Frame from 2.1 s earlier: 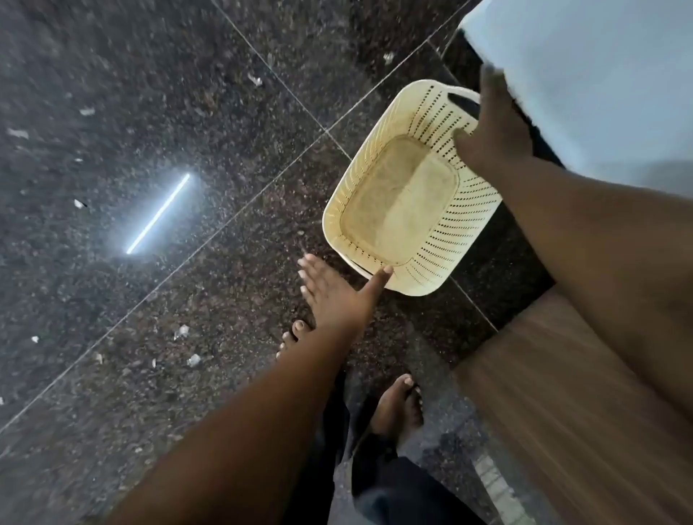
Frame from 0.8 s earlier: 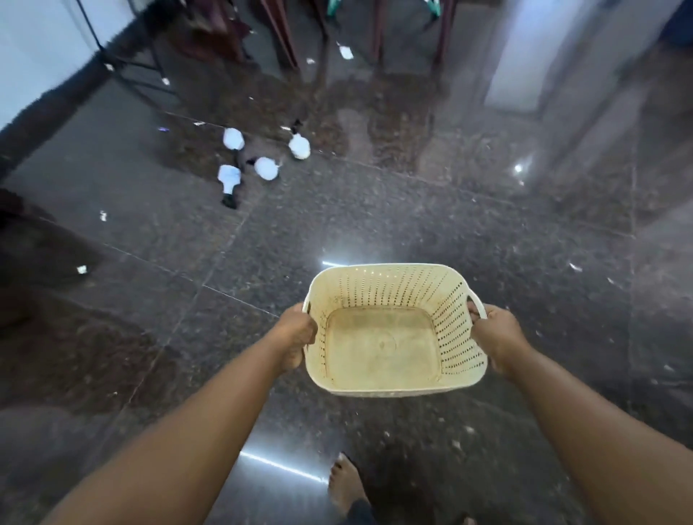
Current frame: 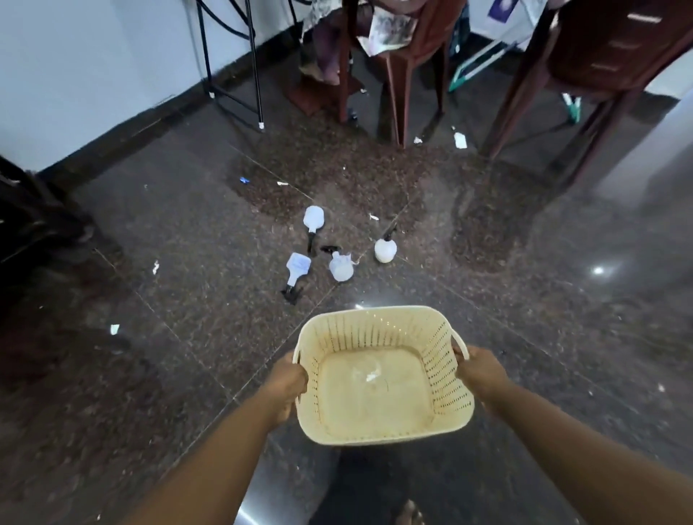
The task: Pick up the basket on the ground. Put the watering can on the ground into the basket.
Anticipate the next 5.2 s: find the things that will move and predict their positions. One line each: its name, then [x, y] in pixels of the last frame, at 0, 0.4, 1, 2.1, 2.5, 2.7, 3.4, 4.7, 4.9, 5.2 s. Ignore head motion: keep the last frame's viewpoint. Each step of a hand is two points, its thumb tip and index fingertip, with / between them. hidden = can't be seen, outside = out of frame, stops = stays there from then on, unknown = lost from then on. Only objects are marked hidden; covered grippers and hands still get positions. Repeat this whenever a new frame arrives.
cream plastic basket: [381, 376] [379, 285] stops
white spray bottle with black trigger: [340, 265] [340, 265] [340, 265] [340, 265] [339, 266] [337, 260] [370, 262] [371, 278] stops
white spray bottle with black trigger: [386, 249] [386, 249] [386, 249] [386, 249] [384, 248] [388, 242] [400, 267] hidden hidden hidden
left hand: [299, 387]/[320, 369] [321, 275]/[335, 266] [340, 290]/[338, 292] [338, 242]/[328, 245] [341, 253]/[334, 259] [337, 245]/[329, 249] [374, 257]/[372, 255] [309, 257]/[302, 254] [300, 274]/[284, 268] [301, 282]/[285, 274]
right hand: [464, 374]/[447, 373] [440, 285]/[432, 284] [415, 275]/[415, 283] [394, 243]/[383, 237] [392, 241]/[385, 239] [394, 232]/[387, 231] [403, 253]/[405, 252] [342, 237]/[340, 229] [320, 239]/[314, 233] [316, 241]/[304, 235]

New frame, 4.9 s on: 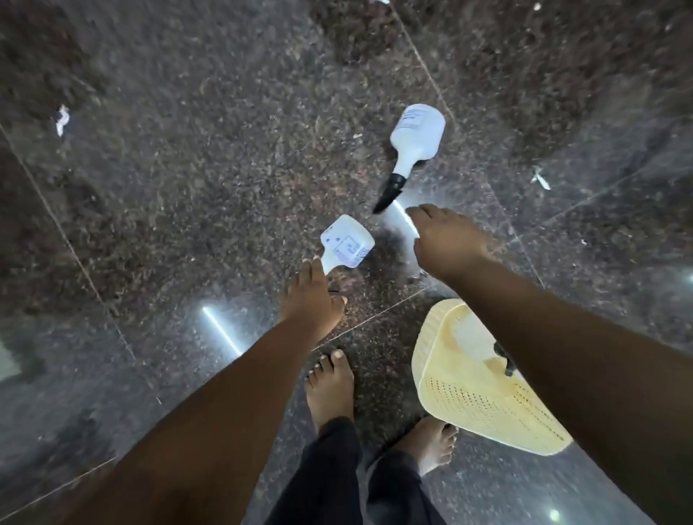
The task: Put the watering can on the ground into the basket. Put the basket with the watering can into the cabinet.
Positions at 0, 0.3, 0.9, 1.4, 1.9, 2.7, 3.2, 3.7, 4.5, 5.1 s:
cream plastic basket: [482, 379] [482, 379] [482, 379] [482, 379] [482, 379] [482, 379] [489, 364] [470, 372] outside hidden
white spray bottle with black trigger: hidden hidden hidden [531, 358] [531, 358] [531, 358] [531, 358] [526, 376] hidden hidden
white spray bottle with black trigger: [344, 245] [344, 245] [354, 244] [460, 357] [506, 413] [484, 381] [459, 374] [440, 386] hidden hidden
white spray bottle with black trigger: [416, 139] [416, 139] [431, 156] [628, 315] [595, 459] [519, 401] [514, 400] [490, 415] hidden hidden
left hand: [343, 296]/[315, 258] [339, 290]/[313, 252] [342, 277]/[326, 265] [446, 408]/[413, 382] [493, 424]/[497, 445] [486, 355]/[462, 346] [453, 353]/[431, 334] [405, 363]/[405, 372] unknown
right hand: [422, 237]/[413, 207] [405, 211]/[384, 181] [418, 206]/[399, 179] outside [625, 510]/[621, 469] [569, 429]/[553, 387] [581, 415]/[613, 377] [606, 479]/[592, 464] unknown

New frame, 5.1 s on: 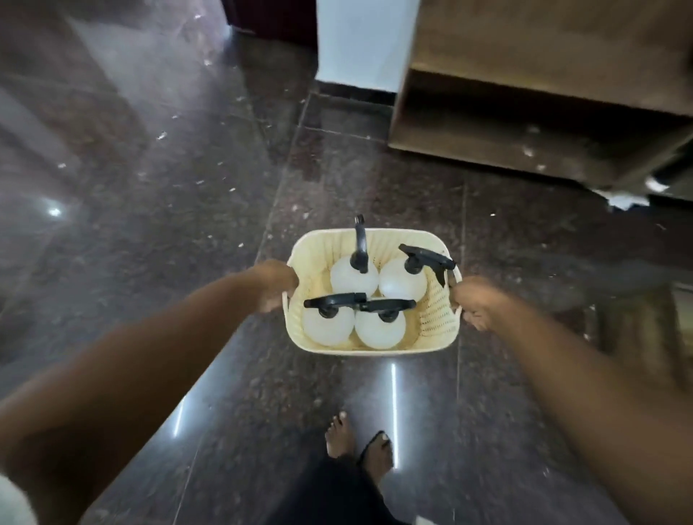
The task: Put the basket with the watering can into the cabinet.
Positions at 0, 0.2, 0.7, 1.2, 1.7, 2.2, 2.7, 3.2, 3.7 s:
cream plastic basket: [371, 291] [443, 282] [475, 215] [495, 165] [464, 149] [450, 142] [446, 119] [449, 111] [447, 98]
white spray bottle with black trigger: [355, 273] [425, 262] [459, 202] [480, 158] [453, 143] [442, 137] [441, 113] [444, 105] [446, 88]
white spray bottle with black trigger: [404, 278] [472, 274] [498, 211] [512, 164] [479, 146] [464, 140] [462, 115] [464, 107] [462, 89]
white spray bottle with black trigger: [328, 320] [398, 302] [439, 225] [470, 172] [440, 156] [432, 154] [430, 123] [434, 111] [434, 93]
white spray bottle with black trigger: [381, 325] [447, 313] [481, 234] [503, 177] [467, 160] [455, 157] [448, 127] [452, 113] [451, 93]
left hand: [289, 293]/[297, 290] [369, 273]/[383, 269] [413, 200]/[425, 195] [447, 154]/[452, 154] [427, 138]/[434, 133] [419, 137]/[421, 133] [420, 101]/[420, 93] [442, 134]/[440, 115] [439, 116]/[436, 95]
right hand: [456, 302]/[449, 298] [522, 308]/[517, 301] [537, 243]/[529, 237] [548, 182]/[542, 177] [504, 164]/[501, 159] [484, 141]/[483, 139] [479, 109]/[480, 102] [443, 131]/[457, 113] [445, 115]/[452, 95]

